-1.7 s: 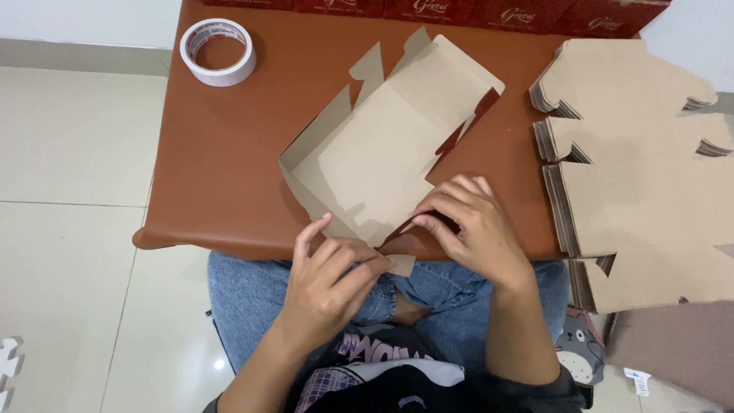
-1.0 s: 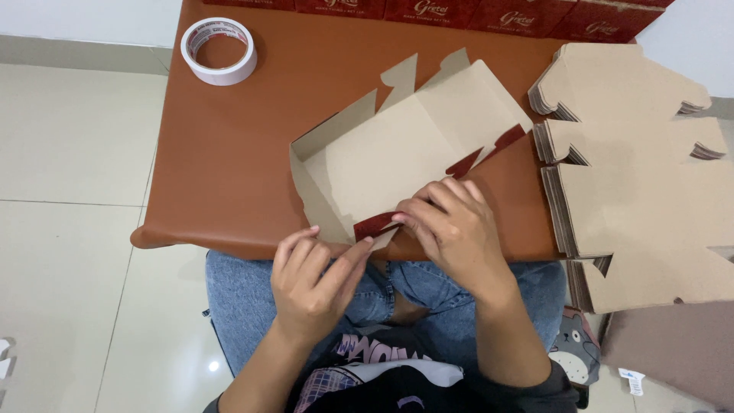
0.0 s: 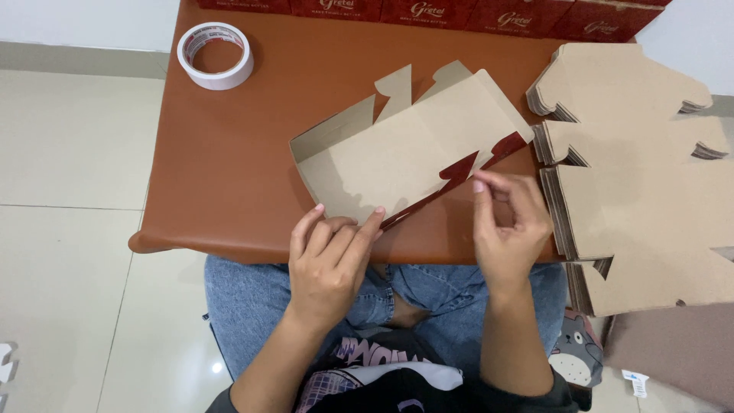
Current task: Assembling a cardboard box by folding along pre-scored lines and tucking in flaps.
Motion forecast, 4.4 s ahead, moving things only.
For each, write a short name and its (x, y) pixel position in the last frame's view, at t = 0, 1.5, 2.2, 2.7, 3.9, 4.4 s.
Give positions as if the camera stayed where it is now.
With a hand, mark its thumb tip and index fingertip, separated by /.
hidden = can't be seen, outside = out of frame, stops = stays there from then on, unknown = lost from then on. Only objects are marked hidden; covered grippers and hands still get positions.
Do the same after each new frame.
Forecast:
red and tan cardboard box: (396, 156) (389, 160) (390, 160) (389, 168) (379, 163) (378, 160)
left hand: (377, 230)/(382, 213) (377, 227)/(384, 211) (377, 229)/(389, 219) (376, 256)/(367, 226) (371, 258)/(380, 223) (368, 222)/(373, 215)
right hand: (479, 183)/(476, 175) (435, 198)/(419, 196) (429, 205)/(412, 210) (431, 214)/(422, 208) (416, 242)/(421, 228) (415, 225)/(424, 228)

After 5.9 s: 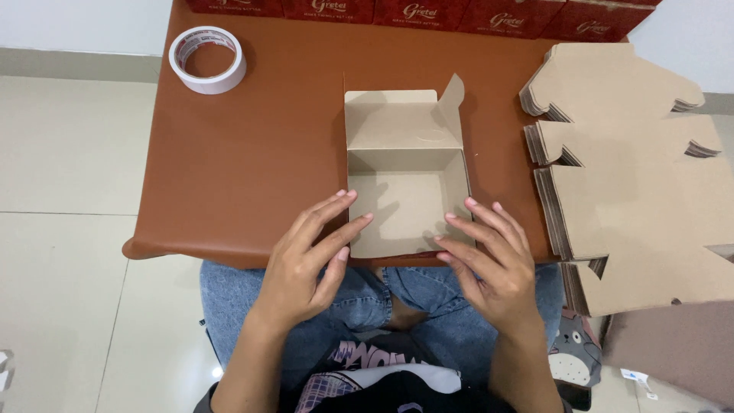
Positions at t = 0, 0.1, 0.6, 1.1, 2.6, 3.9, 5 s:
red and tan cardboard box: (406, 178) (407, 177) (407, 157) (411, 147) (416, 176) (411, 179) (408, 171)
left hand: (344, 245)/(370, 221) (346, 243)/(372, 220) (345, 101)/(343, 104) (351, 93)/(362, 76) (378, 209)/(389, 184) (373, 227)/(383, 216) (398, 229)/(350, 159)
right hand: (440, 248)/(436, 242) (439, 246)/(435, 240) (490, 132)/(478, 110) (519, 104)/(496, 80) (477, 206)/(476, 184) (461, 217)/(463, 203) (437, 223)/(471, 164)

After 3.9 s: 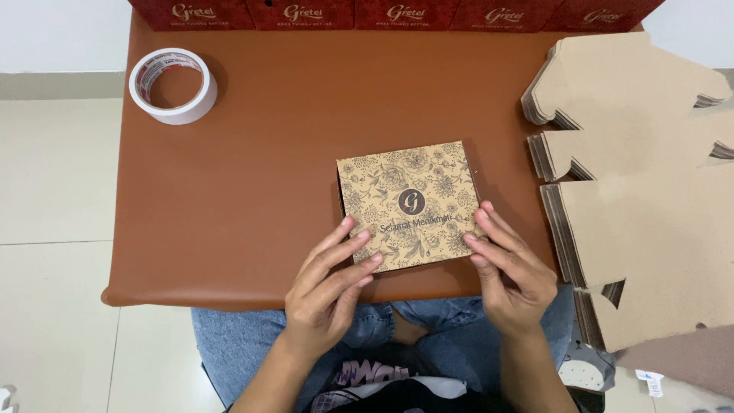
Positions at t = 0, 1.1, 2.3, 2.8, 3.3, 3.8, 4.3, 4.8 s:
red and tan cardboard box: (411, 206) (418, 213) outside outside outside outside stops
left hand: (371, 275)/(381, 264) (399, 274)/(342, 200) (649, 21)/outside outside outside (463, 193)/(461, 142) (403, 246)/(392, 195) (397, 243)/(389, 196)
right hand: (467, 254)/(469, 240) (442, 261)/(475, 196) outside outside outside (544, 244)/(553, 181) (436, 249)/(448, 201) (430, 247)/(437, 202)

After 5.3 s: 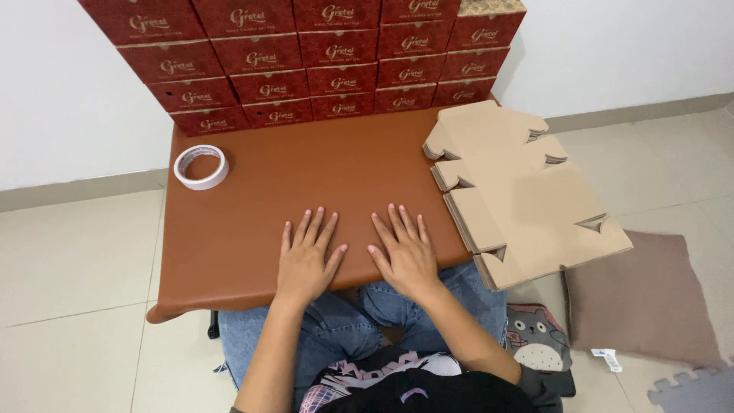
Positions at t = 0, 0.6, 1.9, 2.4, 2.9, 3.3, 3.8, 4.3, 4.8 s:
flat die-cut cardboard box blank: (522, 192) (522, 192) (526, 166) (375, 215) (321, 217) (332, 213) (332, 207) (329, 188) (324, 186)
left hand: (345, 247)/(336, 218) (399, 244)/(391, 206) (463, 244)/(464, 207) (318, 256)/(317, 230) (277, 262)/(255, 241) (272, 246)/(257, 221) (276, 247)/(246, 213) (300, 252)/(298, 250) (337, 272)/(324, 235)
right hand: (371, 249)/(373, 217) (478, 226)/(500, 204) (513, 215)/(512, 206) (340, 254)/(342, 237) (311, 272)/(306, 239) (358, 299)/(345, 263) (374, 277)/(351, 251) (368, 231)/(366, 225) (323, 281)/(332, 240)

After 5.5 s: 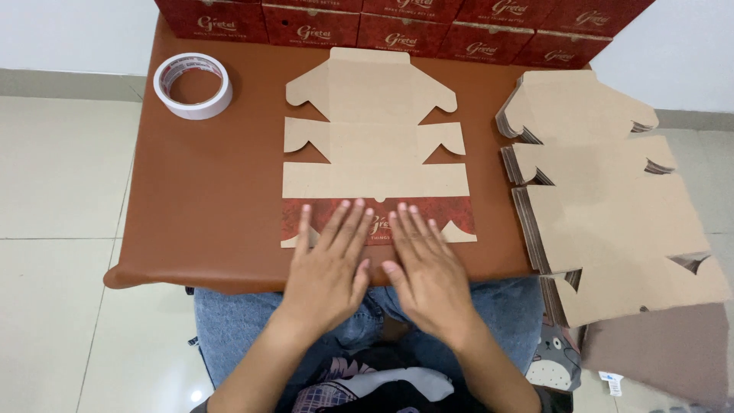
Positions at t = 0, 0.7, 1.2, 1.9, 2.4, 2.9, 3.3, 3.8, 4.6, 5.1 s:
flat die-cut cardboard box blank: (376, 156) (368, 221) (378, 215) (368, 205) (367, 204) (367, 202) (364, 200) (363, 205) (361, 205) (382, 206)
left hand: (369, 263)/(366, 207) (278, 306)/(310, 284) (307, 241)/(283, 234) (360, 257)/(350, 208) (358, 223)/(351, 178) (331, 224)/(318, 181) (343, 229)/(333, 185) (301, 254)/(279, 211) (296, 216)/(252, 144) (259, 213)/(292, 202)
right hand: (388, 260)/(396, 214) (461, 298)/(437, 267) (448, 235)/(484, 190) (374, 278)/(381, 227) (365, 219)/(377, 178) (409, 225)/(426, 184) (403, 233)/(405, 187) (438, 250)/(450, 209) (425, 213)/(434, 154) (455, 201)/(469, 158)

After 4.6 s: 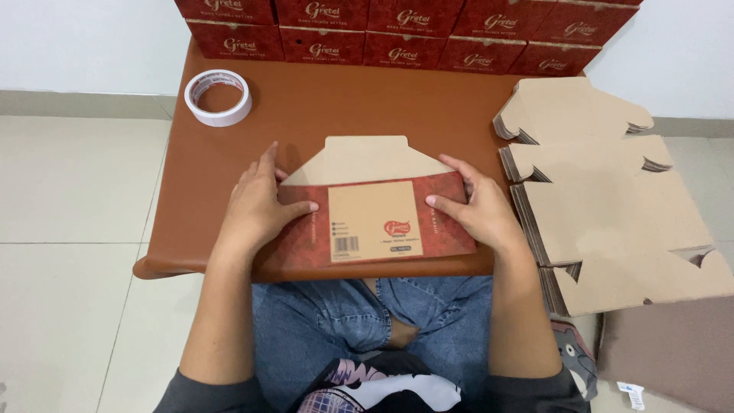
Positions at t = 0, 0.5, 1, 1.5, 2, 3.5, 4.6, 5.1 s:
flat die-cut cardboard box blank: (370, 204) (389, 199) (385, 234) (383, 208) (381, 210) (375, 209) (381, 208) (386, 209)
left hand: (310, 214)/(273, 149) (280, 203)/(310, 192) (310, 270)/(323, 250) (322, 210)/(305, 192) (379, 225)/(375, 183) (384, 218)/(376, 177) (348, 217)/(328, 168) (381, 228)/(358, 179)
right hand: (430, 212)/(438, 159) (457, 198)/(467, 157) (477, 271)/(434, 238) (429, 203)/(454, 170) (373, 224)/(378, 192) (392, 236)/(400, 195) (386, 245)/(406, 198) (389, 246)/(408, 199)

